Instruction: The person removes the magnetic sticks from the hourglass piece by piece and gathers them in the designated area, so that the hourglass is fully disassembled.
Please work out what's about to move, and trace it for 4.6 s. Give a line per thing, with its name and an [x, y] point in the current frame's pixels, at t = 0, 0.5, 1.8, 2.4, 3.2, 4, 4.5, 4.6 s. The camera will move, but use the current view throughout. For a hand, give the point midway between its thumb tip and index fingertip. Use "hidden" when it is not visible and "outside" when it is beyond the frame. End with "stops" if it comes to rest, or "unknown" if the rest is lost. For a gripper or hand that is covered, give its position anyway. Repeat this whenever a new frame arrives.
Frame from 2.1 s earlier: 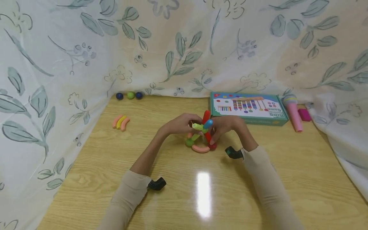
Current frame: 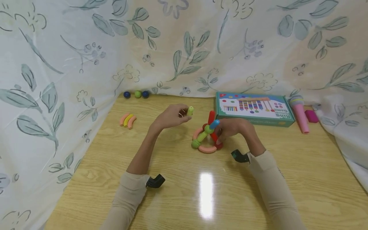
light green magnetic stick: [190, 111] [163, 109] [161, 110] stops
red magnetic stick: [212, 117] [212, 117] [212, 117] [212, 117] [212, 116] [212, 116] [204, 110] [202, 109]
left hand: [191, 117] [164, 111] [161, 114] [174, 108] [213, 120] [214, 122] [207, 114] [205, 113]

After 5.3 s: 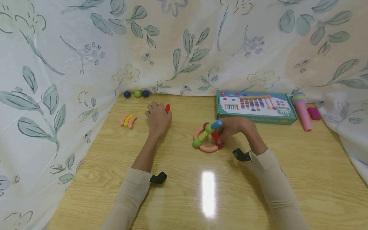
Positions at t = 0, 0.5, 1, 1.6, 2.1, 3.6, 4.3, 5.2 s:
blue magnetic stick: [217, 125] [217, 125] [217, 125] [217, 125] [217, 125] [216, 122] [205, 111] [181, 117]
left hand: [168, 113] [162, 112] [165, 111] [165, 111] [165, 110] [216, 128] [204, 118] [180, 118]

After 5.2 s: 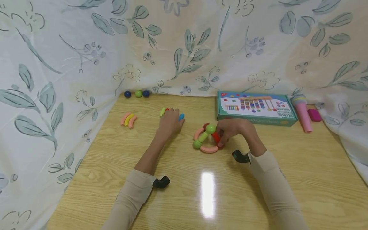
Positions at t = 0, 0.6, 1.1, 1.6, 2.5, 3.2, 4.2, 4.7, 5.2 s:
blue magnetic stick: [181, 117] [173, 112] [171, 113] stops
green magnetic ball: [210, 129] [210, 129] [210, 129] [210, 129] [211, 129] [211, 130] [207, 127] [201, 118] [168, 96]
left hand: [180, 118] [170, 109] [171, 109] [217, 124] [217, 132] [216, 134] [210, 132] [206, 122] [174, 96]

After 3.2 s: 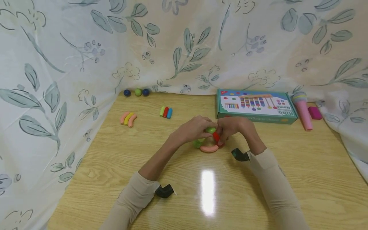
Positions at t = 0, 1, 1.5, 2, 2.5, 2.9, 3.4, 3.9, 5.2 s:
green magnetic ball: [211, 130] [207, 127] [201, 118] [168, 95] [154, 92] stops
light green magnetic stick: [203, 137] [203, 137] [203, 137] [203, 137] [203, 137] [203, 137] [203, 137] [203, 137] [195, 120]
left hand: [217, 134] [210, 132] [206, 122] [174, 95] [155, 91] [154, 92] [153, 92] [191, 121] [200, 122]

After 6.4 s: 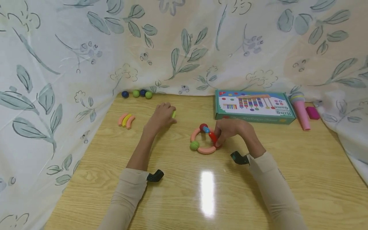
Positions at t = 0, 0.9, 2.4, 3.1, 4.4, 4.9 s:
blue magnetic stick: [206, 130] [206, 130] [199, 118] [166, 101] [176, 116] [175, 117]
left hand: [177, 116] [195, 120] [201, 122] [169, 100] [177, 114] [187, 112]

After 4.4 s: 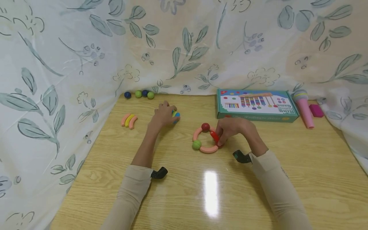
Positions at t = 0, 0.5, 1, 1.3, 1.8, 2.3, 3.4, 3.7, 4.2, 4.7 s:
red magnetic stick: [214, 136] [214, 136] [216, 136] [215, 136] [214, 137] [211, 134] [184, 115] [183, 116] [180, 119] [180, 119]
ring of pink curved sticks and balls: [206, 139] [206, 139] [206, 139] [206, 139] [206, 139] [206, 139] [206, 139] [206, 139] [217, 139] [216, 137]
left hand: [179, 114] [188, 111] [217, 138] [219, 142] [219, 142] [216, 139] [185, 118] [186, 117] [206, 141] [204, 142]
right hand: [221, 145] [221, 145] [221, 143] [222, 145] [223, 145] [223, 146] [222, 146] [222, 146] [223, 138] [216, 131]

